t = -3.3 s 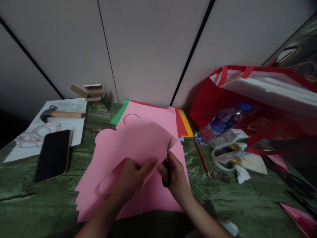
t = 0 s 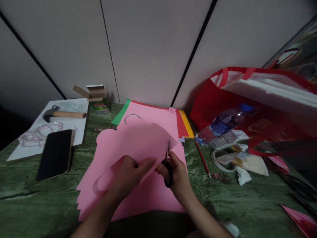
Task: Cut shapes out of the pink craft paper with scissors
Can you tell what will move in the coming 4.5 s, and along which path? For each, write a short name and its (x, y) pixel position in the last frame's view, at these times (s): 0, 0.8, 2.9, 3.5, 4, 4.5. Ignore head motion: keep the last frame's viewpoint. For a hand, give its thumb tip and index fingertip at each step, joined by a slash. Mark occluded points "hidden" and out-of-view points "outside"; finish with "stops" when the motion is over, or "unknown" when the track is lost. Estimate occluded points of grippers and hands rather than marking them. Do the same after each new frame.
left hand: (155, 160)/(141, 177) (149, 154)/(142, 162) (150, 156)/(138, 163) (149, 156)/(135, 162) (147, 156)/(132, 161) (145, 156)/(132, 161)
right hand: (154, 164)/(160, 161) (154, 163)/(160, 161) (157, 160)/(163, 155) (157, 161)/(165, 157) (156, 161)/(163, 157) (156, 161)/(161, 161)

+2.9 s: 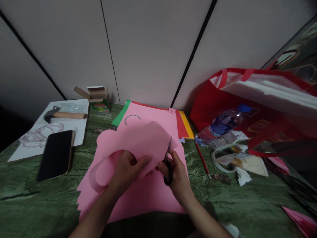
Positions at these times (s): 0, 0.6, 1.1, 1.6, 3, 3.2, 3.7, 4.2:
left hand: (150, 157)/(138, 164) (149, 157)/(135, 163) (147, 156)/(133, 162) (145, 156)/(132, 161) (147, 159)/(136, 160) (147, 159)/(137, 160) (148, 159)/(141, 156) (146, 159)/(139, 159)
right hand: (157, 161)/(163, 156) (157, 162)/(165, 158) (156, 162)/(163, 158) (156, 162)/(161, 162) (154, 165)/(159, 157) (155, 164)/(159, 155) (155, 163)/(162, 163) (154, 164)/(161, 164)

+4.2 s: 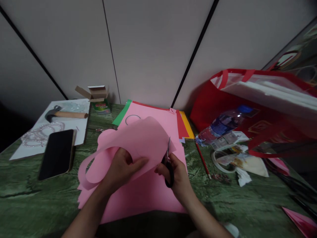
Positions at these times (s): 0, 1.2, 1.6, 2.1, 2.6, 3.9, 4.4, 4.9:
black-handled scissors: (168, 163) (167, 163) (167, 163) (168, 163) (167, 163) (161, 168) (155, 174) (165, 168)
pink paper sheet with curved cutouts: (141, 139) (140, 139) (139, 138) (139, 139) (139, 139) (135, 149) (130, 145) (135, 146)
left hand: (147, 158)/(140, 159) (146, 157)/(140, 153) (144, 154)/(138, 143) (144, 153)/(137, 144) (141, 151)/(136, 142) (143, 157)/(142, 162) (141, 150)/(138, 154) unknown
right hand: (155, 163)/(162, 163) (157, 164)/(160, 162) (157, 165)/(160, 162) (157, 165)/(160, 162) (156, 165)/(159, 161) (147, 170)/(153, 165) (144, 178)/(147, 169) (153, 171)/(158, 166)

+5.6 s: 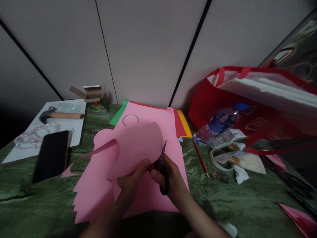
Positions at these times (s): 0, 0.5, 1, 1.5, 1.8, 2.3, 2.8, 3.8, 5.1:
pink paper sheet with curved cutouts: (137, 147) (138, 147) (137, 147) (137, 147) (137, 147) (135, 147) (135, 146) hidden (129, 149)
left hand: (146, 160)/(141, 162) (147, 159)/(144, 163) (149, 159)/(146, 166) (148, 160)/(144, 166) (148, 158)/(143, 169) (145, 157)/(141, 163) (143, 157)/(136, 159) unknown
right hand: (148, 173)/(156, 167) (149, 170)/(157, 168) (150, 170)/(156, 168) (149, 168)/(155, 168) (150, 167)/(154, 167) (150, 168)/(153, 167) (150, 169)/(153, 167) (150, 170)/(153, 167) (144, 177)/(152, 172)

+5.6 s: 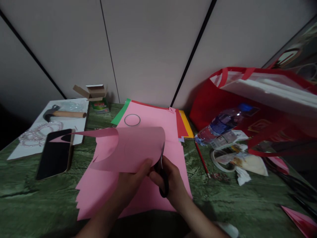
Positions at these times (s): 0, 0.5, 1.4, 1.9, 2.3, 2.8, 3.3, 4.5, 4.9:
left hand: (149, 160)/(147, 158) (149, 160)/(148, 165) (147, 160)/(147, 163) (147, 159)/(149, 165) (146, 157)/(148, 164) (146, 159)/(144, 156) (148, 160)/(147, 161) (148, 161)/(148, 157) (148, 160)/(146, 154)

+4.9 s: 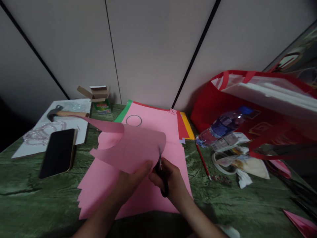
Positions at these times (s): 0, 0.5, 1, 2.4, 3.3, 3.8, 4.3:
left hand: (150, 160)/(148, 154) (148, 160)/(145, 150) (148, 160)/(148, 158) (145, 158)/(142, 163) (148, 157)/(147, 165) (149, 159)/(147, 161) (152, 159)/(151, 158)
right hand: (146, 176)/(154, 172) (146, 176)/(155, 172) (146, 176)/(153, 172) (146, 172)/(152, 173) (141, 178)/(150, 177) (141, 181)/(150, 176) (145, 179)/(154, 166)

